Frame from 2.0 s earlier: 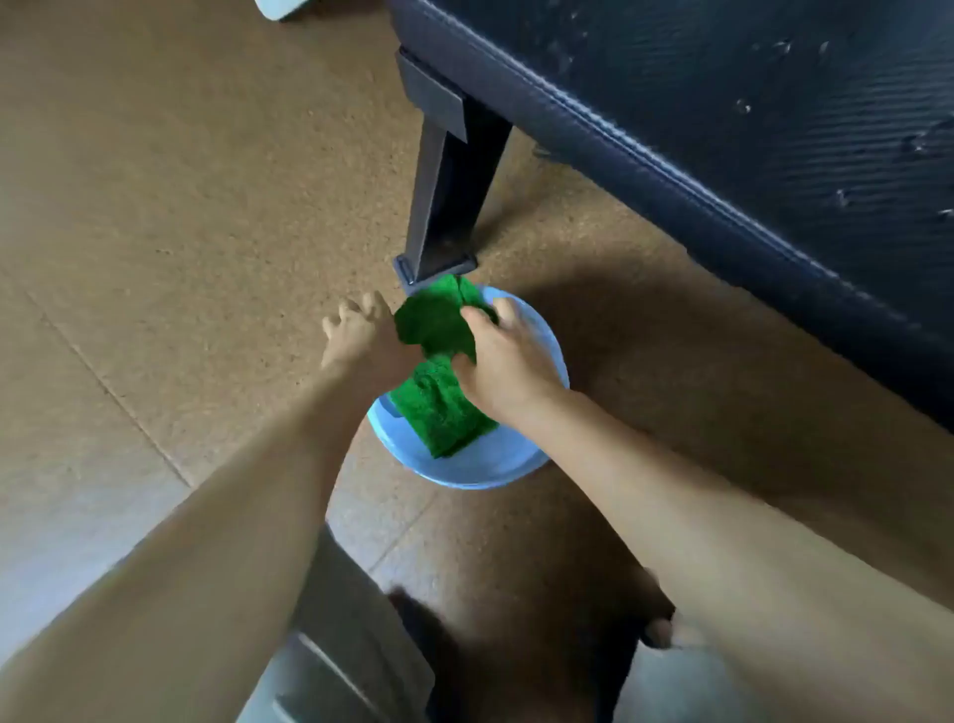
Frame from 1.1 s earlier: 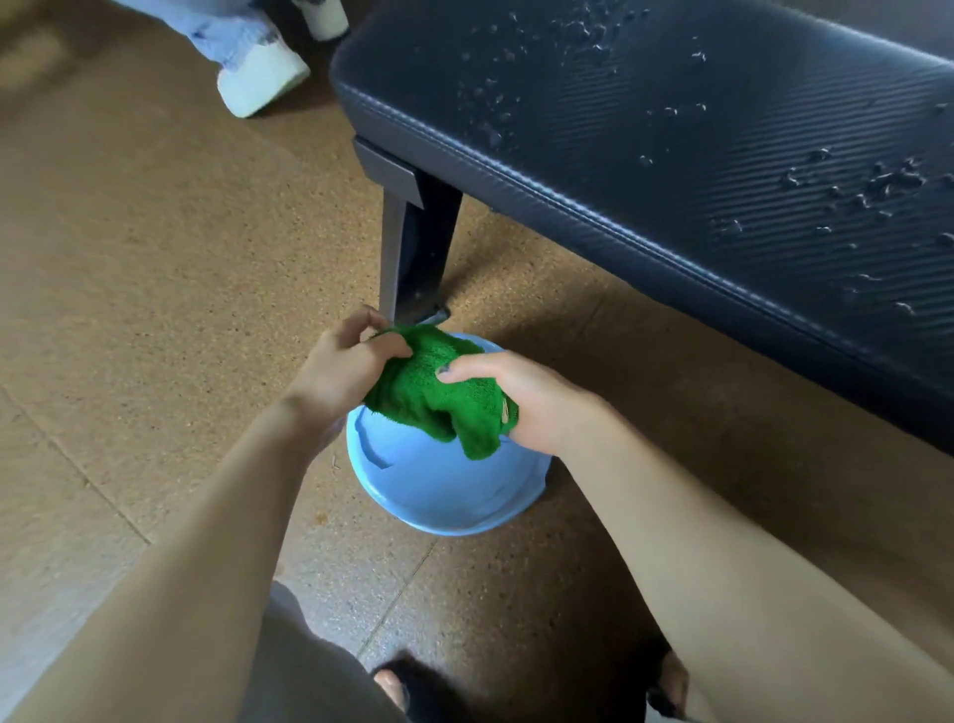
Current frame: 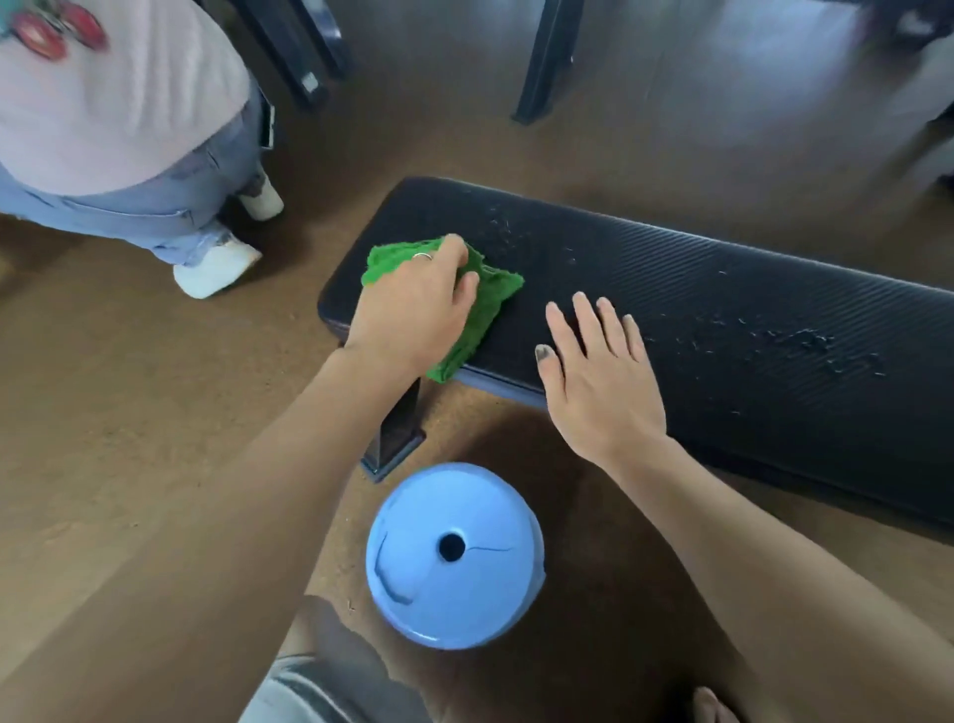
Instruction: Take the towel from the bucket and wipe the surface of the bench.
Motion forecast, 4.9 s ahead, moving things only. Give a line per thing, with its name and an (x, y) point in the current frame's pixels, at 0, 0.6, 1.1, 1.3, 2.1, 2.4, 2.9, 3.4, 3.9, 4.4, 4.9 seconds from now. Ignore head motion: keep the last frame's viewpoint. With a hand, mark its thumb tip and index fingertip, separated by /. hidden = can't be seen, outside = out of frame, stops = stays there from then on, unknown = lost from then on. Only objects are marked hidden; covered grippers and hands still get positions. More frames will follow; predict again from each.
green towel: (447, 295) (466, 322) (451, 317) (447, 274) (418, 243) (418, 301) (425, 216) (400, 287) (454, 296) (491, 218) (532, 220)
left hand: (473, 272)/(458, 260) (486, 342)/(488, 304) (473, 334)/(482, 284) (463, 268)/(466, 227) (424, 237)/(422, 202) (430, 302)/(425, 255) (417, 202)/(404, 176) (415, 278)/(398, 244) (471, 299)/(469, 257) (507, 221)/(504, 184) (543, 209)/(550, 189)
right hand: (552, 346)/(559, 311) (551, 341)/(556, 307) (554, 342)/(554, 309) (522, 294)/(528, 266) (529, 293)/(534, 269) (527, 299)/(535, 273) (529, 289)/(536, 269) (526, 290)/(534, 270) (528, 285)/(532, 276) (603, 252)/(613, 223) (615, 238)/(618, 229)

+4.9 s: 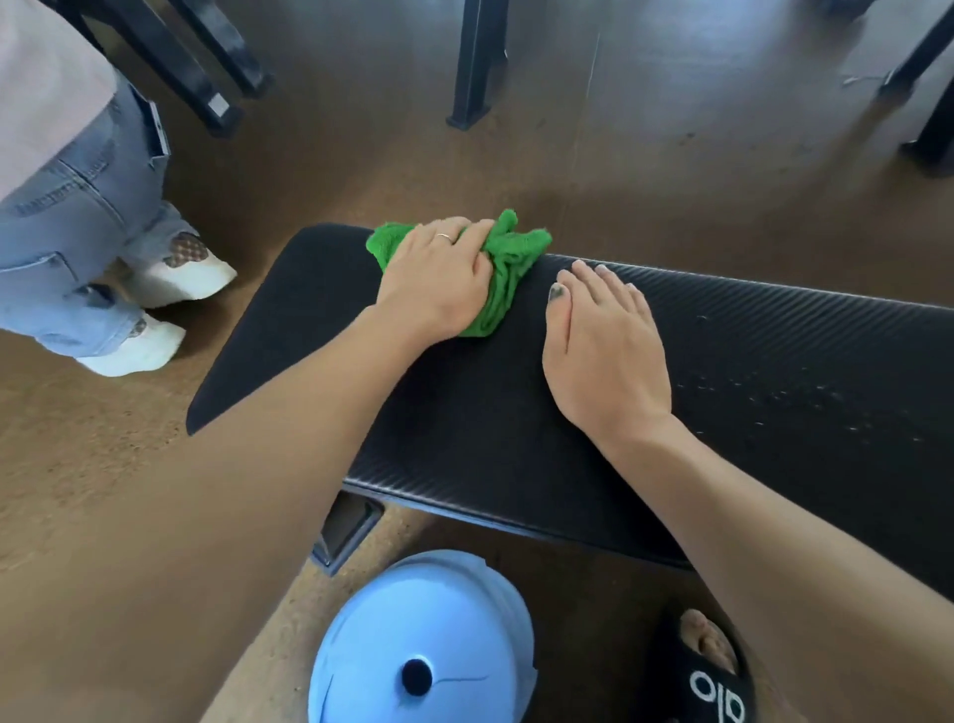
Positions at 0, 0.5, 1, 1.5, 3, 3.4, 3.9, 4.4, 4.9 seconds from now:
green towel: (465, 265) (467, 355) (501, 321) (530, 275) (543, 388) (547, 453) (666, 440) (608, 398) (690, 380)
left hand: (476, 253)/(483, 224) (483, 347)/(495, 303) (524, 328)/(532, 281) (545, 264)/(547, 238) (565, 395)/(569, 336) (587, 468)/(570, 390) (702, 435)/(674, 363) (641, 392)/(611, 333) (723, 371)/(710, 312)
right hand: (566, 292)/(571, 272) (578, 290)/(578, 272) (624, 274)/(620, 255) (640, 273)/(623, 262) (673, 409)/(684, 348) (679, 404)/(679, 347) (810, 361)/(780, 313) (811, 351)/(777, 312) (825, 349)/(778, 309)

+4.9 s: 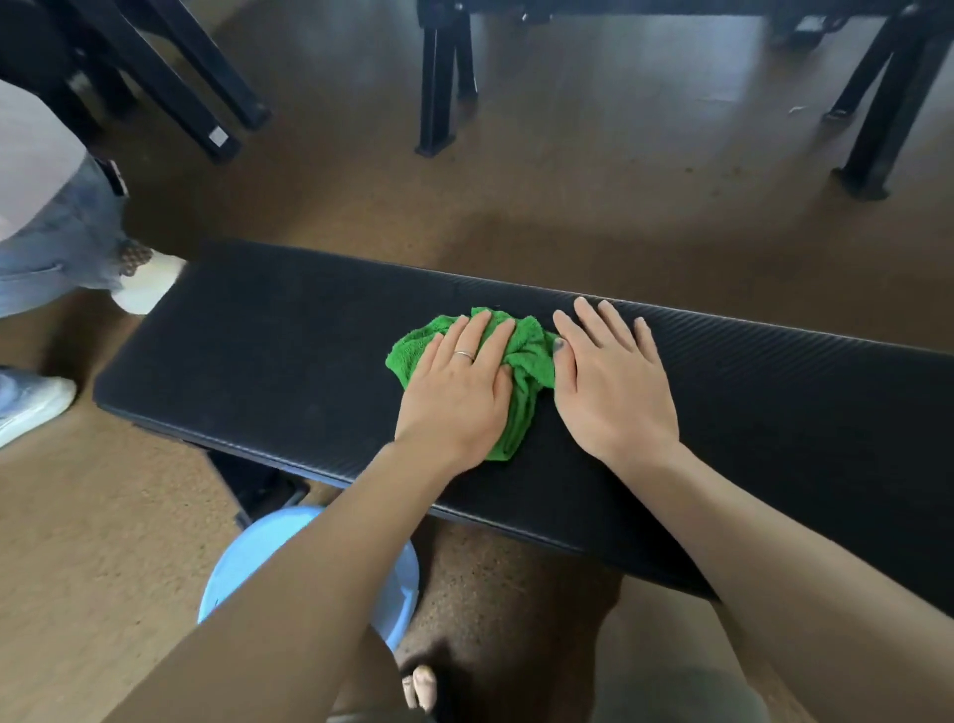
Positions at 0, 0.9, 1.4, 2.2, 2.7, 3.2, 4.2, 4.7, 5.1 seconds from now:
green towel: (480, 367) (485, 294) (503, 351) (383, 400) (430, 415) (492, 395) (529, 386) (511, 350) (658, 376)
left hand: (499, 359)/(503, 312) (496, 284)/(497, 262) (522, 344)/(533, 301) (380, 398)/(396, 356) (448, 413)/(456, 357) (521, 391)/(522, 334) (380, 374)/(390, 367) (386, 369)/(394, 378) (379, 370)/(387, 373)
right hand: (566, 341)/(563, 311) (577, 333)/(577, 309) (583, 330)/(591, 311) (480, 348)/(493, 315) (565, 324)/(568, 295) (589, 326)/(586, 297) (477, 413)/(478, 371) (465, 361)/(467, 333) (616, 367)/(613, 328)

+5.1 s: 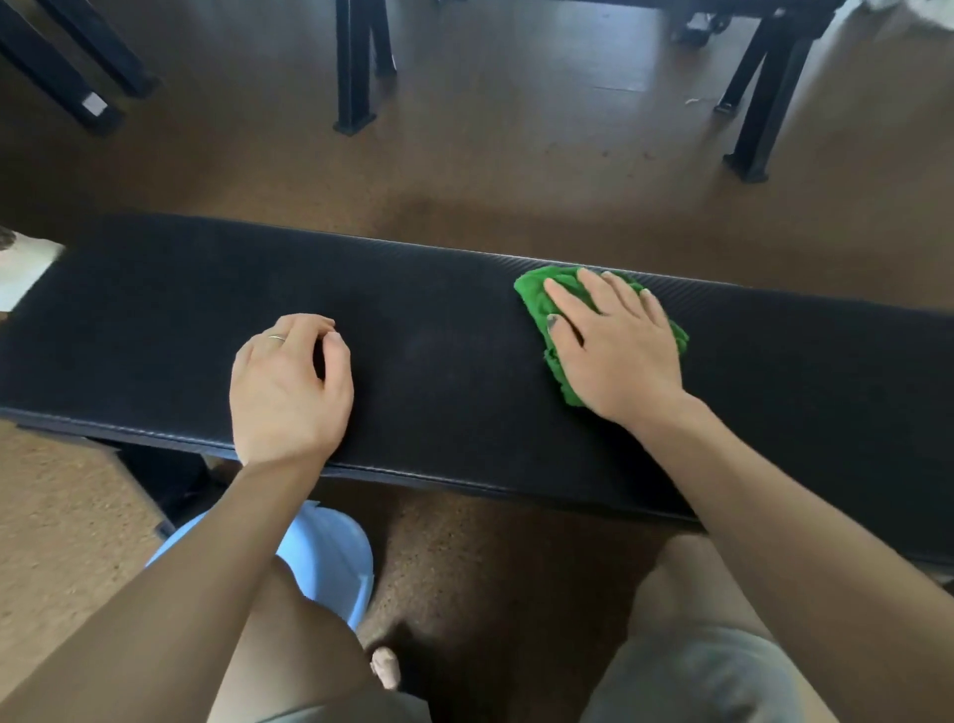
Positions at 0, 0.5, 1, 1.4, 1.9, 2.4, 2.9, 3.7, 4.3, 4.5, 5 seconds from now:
green towel: (596, 328) (523, 399) (486, 378) (446, 295) (511, 282) (510, 387) (447, 394) (238, 370) (175, 304) (178, 261) (269, 264)
left hand: (321, 337)/(329, 342) (322, 337)/(332, 344) (309, 333)/(330, 347) (306, 331)/(331, 346) (301, 332)/(325, 338) (299, 338)/(332, 348) (212, 331)/(252, 336) (75, 326)/(108, 339) (63, 332)/(92, 347) stops
right hand: (559, 322)/(552, 286) (487, 405)/(472, 360) (458, 383)/(445, 347) (397, 311)/(395, 271) (453, 284)/(467, 252) (476, 409)/(468, 370) (412, 409)/(409, 364) (184, 385)/(202, 343) (117, 316)/(137, 294) (125, 274)/(142, 257) (202, 268)/(243, 245)

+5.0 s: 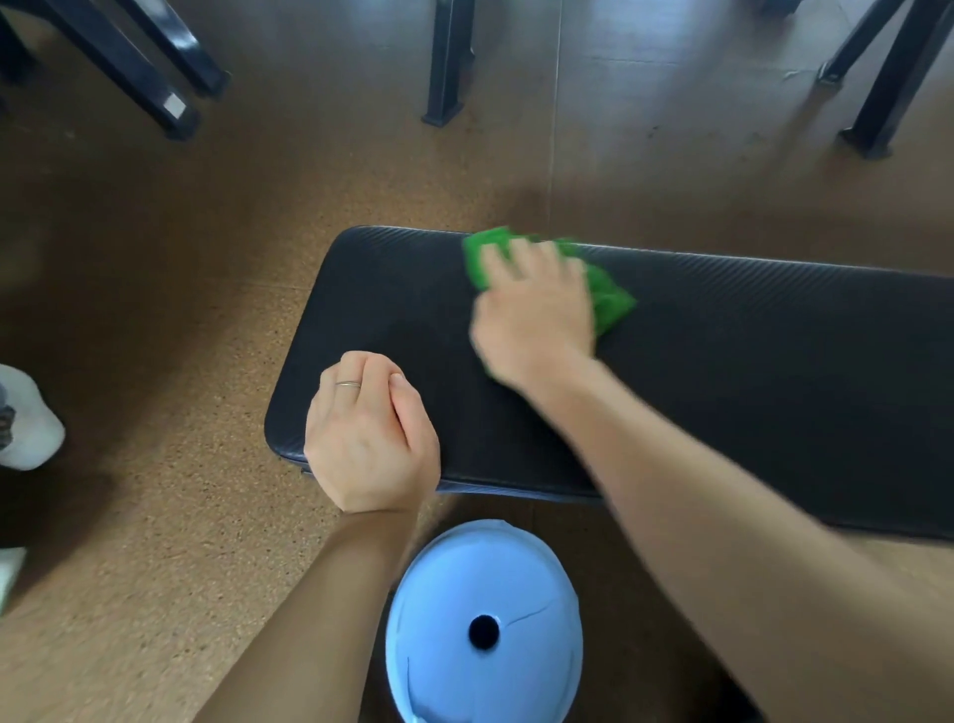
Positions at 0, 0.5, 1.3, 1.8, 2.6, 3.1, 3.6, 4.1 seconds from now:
green towel: (544, 283) (664, 345) (757, 435) outside outside outside outside (888, 369)
left hand: (381, 379)/(394, 390) (377, 379)/(389, 389) (605, 407)/(581, 408) outside/(933, 436) outside/(929, 458) outside/(930, 457) (876, 374)/(851, 399) (866, 400)/(855, 405)
right hand: (489, 293)/(495, 262) (603, 343)/(604, 292) (729, 448)/(702, 403) outside outside outside outside (855, 392)/(802, 344)

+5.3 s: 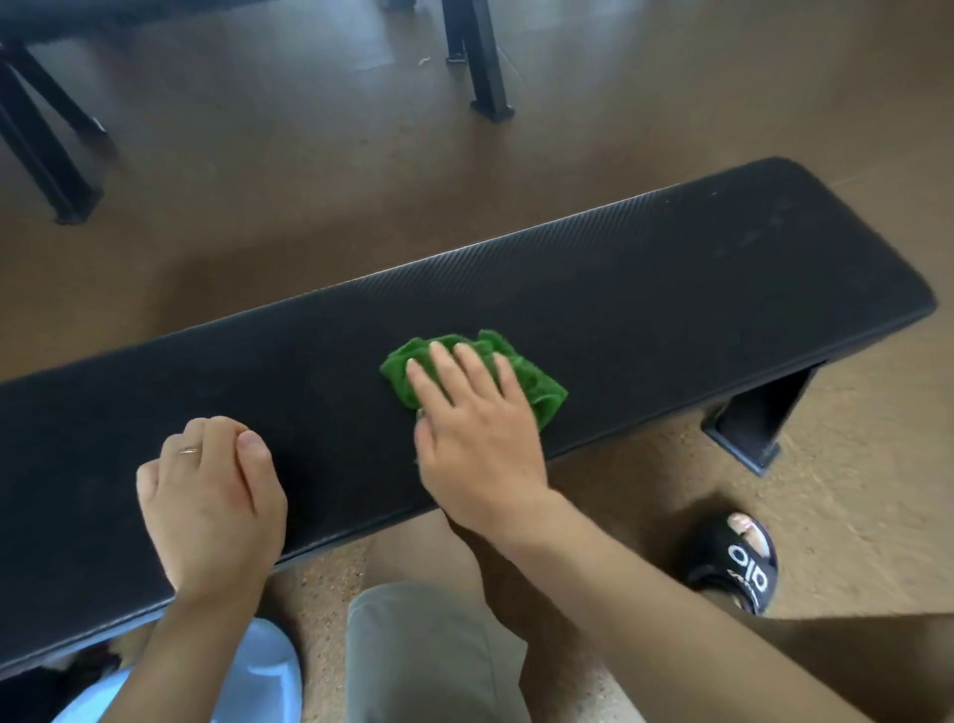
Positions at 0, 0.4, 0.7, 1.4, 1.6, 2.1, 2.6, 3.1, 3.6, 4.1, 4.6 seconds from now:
green towel: (473, 388) (653, 300) (653, 384) (691, 347) (677, 288) (818, 257) (843, 265) (818, 239) (819, 240) (645, 233) (775, 193)
left hand: (232, 440)/(243, 459) (501, 344)/(495, 360) (546, 353)/(533, 362) (647, 316)/(624, 325) (637, 320)/(621, 334) (637, 330)/(619, 346) (641, 328)/(619, 342) (639, 329)/(616, 343) (635, 327)/(617, 343) (636, 330)/(618, 345) (631, 334)/(614, 346)
right hand: (427, 412)/(424, 364) (622, 287)/(616, 253) (616, 384)/(609, 339) (659, 328)/(634, 295) (660, 268)/(638, 234) (797, 246)/(780, 211) (834, 259)/(808, 226) (846, 196)/(835, 177) (833, 191)/(840, 191) (614, 214)/(594, 204) (797, 152)/(783, 164)

